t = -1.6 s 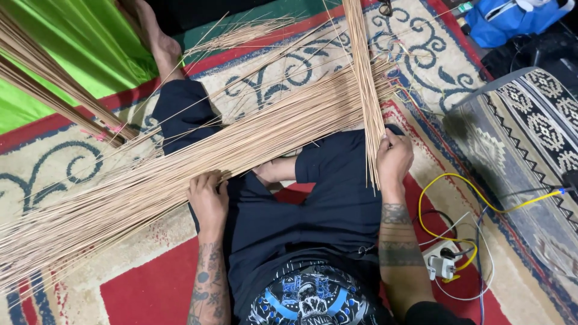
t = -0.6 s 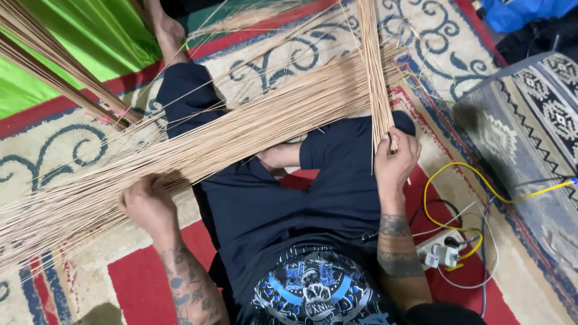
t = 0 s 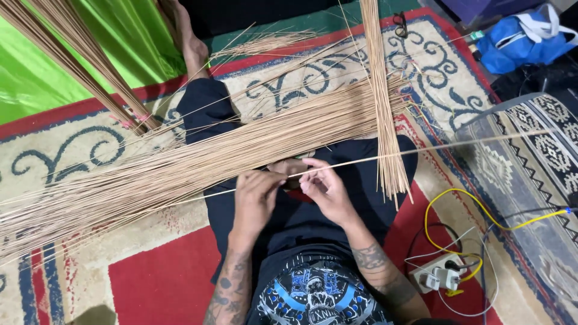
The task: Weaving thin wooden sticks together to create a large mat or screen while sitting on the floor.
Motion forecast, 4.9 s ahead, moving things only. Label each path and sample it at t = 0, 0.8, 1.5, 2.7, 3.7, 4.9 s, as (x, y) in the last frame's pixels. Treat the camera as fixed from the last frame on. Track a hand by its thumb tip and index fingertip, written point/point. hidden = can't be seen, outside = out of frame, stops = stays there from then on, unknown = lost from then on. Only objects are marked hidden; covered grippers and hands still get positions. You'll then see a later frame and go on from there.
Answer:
small bundle of thin wooden sticks: (380, 90) (380, 90) (368, 77) (376, 49) (376, 67) (372, 76)
single long thin wooden stick: (357, 162) (380, 158) (379, 124) (398, 143) (392, 173) (405, 138)
left hand: (282, 181)/(286, 181) (262, 178)/(263, 176) (247, 148)/(245, 146) (276, 161)/(275, 158) (292, 174)/(291, 172) (241, 165)/(240, 164)
right hand: (302, 186)/(304, 162) (369, 153)/(353, 156) (341, 151)/(373, 107) (384, 138)/(392, 130) (379, 122)/(386, 117) (397, 149)/(428, 139)

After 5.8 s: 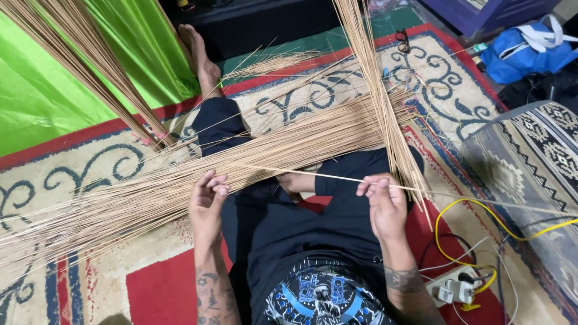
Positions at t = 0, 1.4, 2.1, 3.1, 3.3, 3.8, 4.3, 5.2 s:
single long thin wooden stick: (406, 188) (209, 196) (308, 99) (389, 177) (370, 182) (362, 177) (358, 149) (372, 143)
left hand: (226, 188)/(214, 171) (271, 188)/(280, 187) (293, 187)/(289, 170) (285, 205)/(283, 183) (273, 189)/(280, 186) (250, 182)/(256, 181) (250, 157)/(256, 155) (256, 136)/(262, 136)
right hand: (386, 180)/(365, 180) (328, 189)/(319, 187) (328, 191)/(318, 186) (362, 179)/(357, 176) (335, 186)/(329, 184) (365, 176)/(356, 175) (372, 150)/(366, 148) (365, 166)/(408, 139)

